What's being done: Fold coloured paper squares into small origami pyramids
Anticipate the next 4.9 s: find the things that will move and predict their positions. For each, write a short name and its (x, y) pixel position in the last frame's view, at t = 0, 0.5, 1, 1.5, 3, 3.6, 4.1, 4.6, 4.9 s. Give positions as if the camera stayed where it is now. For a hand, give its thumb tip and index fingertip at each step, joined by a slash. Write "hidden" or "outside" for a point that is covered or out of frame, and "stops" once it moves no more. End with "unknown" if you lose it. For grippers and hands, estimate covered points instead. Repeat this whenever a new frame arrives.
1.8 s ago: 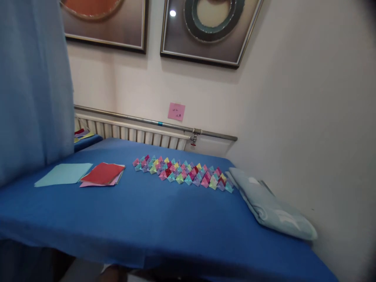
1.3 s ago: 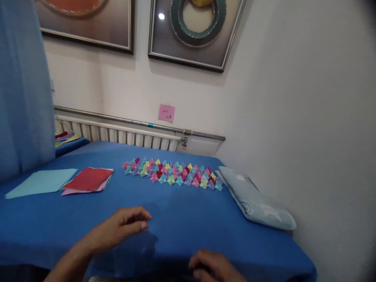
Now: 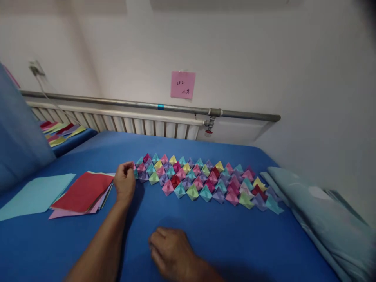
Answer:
red paper square: (83, 192) (83, 192) (88, 187) (113, 189) (173, 264) (172, 264) (178, 270) (170, 271) (167, 268)
left hand: (132, 166)/(133, 163) (123, 170)/(125, 166) (91, 200)/(92, 201) (102, 211)/(104, 208) outside/(151, 266) (149, 278)/(153, 255) outside outside outside
right hand: (154, 248)/(153, 251) (156, 241)/(153, 248) (155, 239)/(151, 248) (159, 239)/(157, 248) (202, 269)/(192, 248) (197, 263)/(187, 242) (198, 269)/(192, 271) outside (199, 277)/(193, 280)

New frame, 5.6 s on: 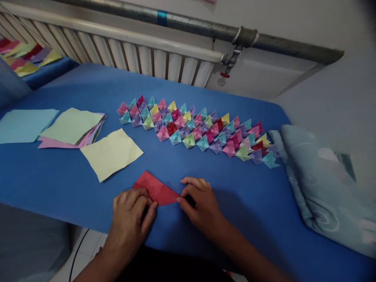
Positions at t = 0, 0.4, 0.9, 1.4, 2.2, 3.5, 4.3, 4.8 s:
red paper square: (156, 190) (155, 189) (154, 194) (170, 222) (171, 215) (168, 203) (165, 203) (173, 200)
left hand: (154, 202)/(152, 205) (152, 206)/(163, 201) (150, 211)/(159, 207) (148, 208)/(153, 198) (161, 230)/(168, 218) (162, 216)/(162, 217) (160, 225)/(170, 216) (154, 208)/(157, 185)
right hand: (181, 196)/(182, 199) (181, 198)/(179, 200) (175, 214)/(174, 202) (173, 199)/(166, 178) (188, 223)/(181, 223) (191, 213)/(190, 219) (191, 218)/(182, 213) (186, 213)/(177, 190)

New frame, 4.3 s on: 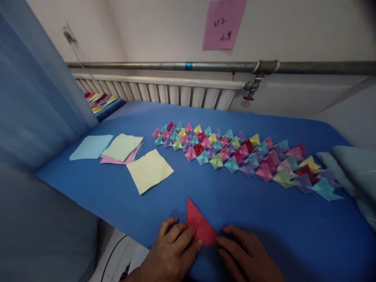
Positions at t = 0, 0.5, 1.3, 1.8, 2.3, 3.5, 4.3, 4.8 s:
red paper square: (199, 225) (204, 224) (235, 166) (239, 175) (242, 185) (236, 190) (230, 190) (228, 186)
left hand: (195, 247)/(205, 240) (185, 230)/(189, 205) (234, 174)/(228, 172) (231, 174)/(230, 173) (234, 184)/(233, 182) (231, 181)/(224, 175) (235, 191)/(232, 177) (227, 181)/(225, 173)
right hand: (228, 248)/(216, 240) (221, 244)/(209, 214) (251, 179)/(246, 170) (257, 178)/(250, 172) (256, 180)/(245, 178) (241, 189)/(232, 182) (234, 190)/(225, 178) (240, 188)/(228, 171)

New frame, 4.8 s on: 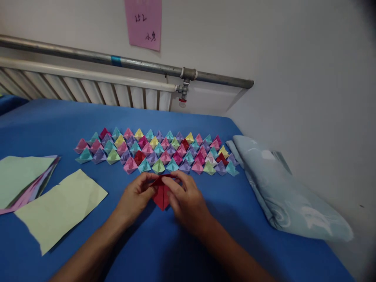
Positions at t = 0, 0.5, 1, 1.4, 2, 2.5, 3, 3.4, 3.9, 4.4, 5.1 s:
red paper square: (162, 193) (164, 192) (165, 199) (164, 202) (161, 191) (159, 186) (159, 188) (159, 191) (159, 211) (152, 249) (153, 251)
left hand: (161, 188)/(160, 179) (160, 190)/(163, 179) (158, 198)/(168, 192) (161, 197)/(165, 186) (164, 188)/(159, 174) (158, 180)/(157, 173) (162, 186)/(158, 170) (162, 185)/(160, 175) (155, 203)/(154, 200) (137, 262)/(153, 255) (141, 272)/(150, 250)
right hand: (173, 191)/(161, 177) (175, 190)/(169, 166) (171, 199)/(168, 173) (173, 197)/(164, 189) (172, 189)/(163, 184) (167, 190)/(160, 180) (170, 185)/(169, 179) (167, 195)/(172, 194) (166, 204)/(170, 205) (162, 236)/(155, 231) (167, 257)/(158, 247)

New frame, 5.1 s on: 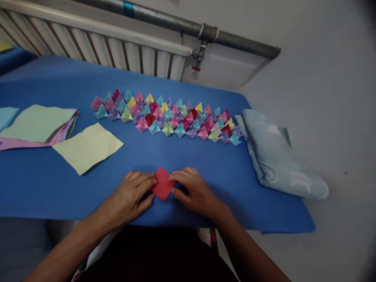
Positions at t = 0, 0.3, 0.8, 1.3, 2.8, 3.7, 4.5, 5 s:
left hand: (154, 194)/(161, 183) (154, 192)/(160, 183) (153, 181)/(152, 181) (151, 180)/(159, 176) (151, 189)/(158, 181) (151, 182)/(152, 183) (151, 180)/(149, 182) (149, 180)/(146, 182)
right hand: (174, 189)/(167, 182) (172, 190)/(167, 182) (170, 178)/(170, 181) (172, 176)/(172, 177) (164, 189)/(162, 186) (164, 182)/(162, 184) (162, 178)/(164, 182) (164, 178)/(166, 183)

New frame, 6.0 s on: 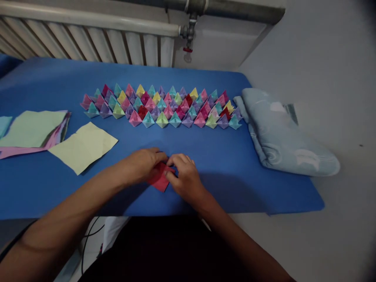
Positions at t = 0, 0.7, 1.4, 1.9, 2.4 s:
red paper square: (161, 177) (157, 163) (159, 169) (160, 181) (161, 173)
left hand: (158, 168)/(163, 166) (152, 163)/(149, 166) (151, 166)/(156, 166) (151, 186)/(156, 178) (150, 181)/(152, 179)
right hand: (169, 169)/(168, 169) (179, 162)/(179, 155) (167, 167)/(161, 166) (170, 184)/(164, 182) (172, 178)/(170, 179)

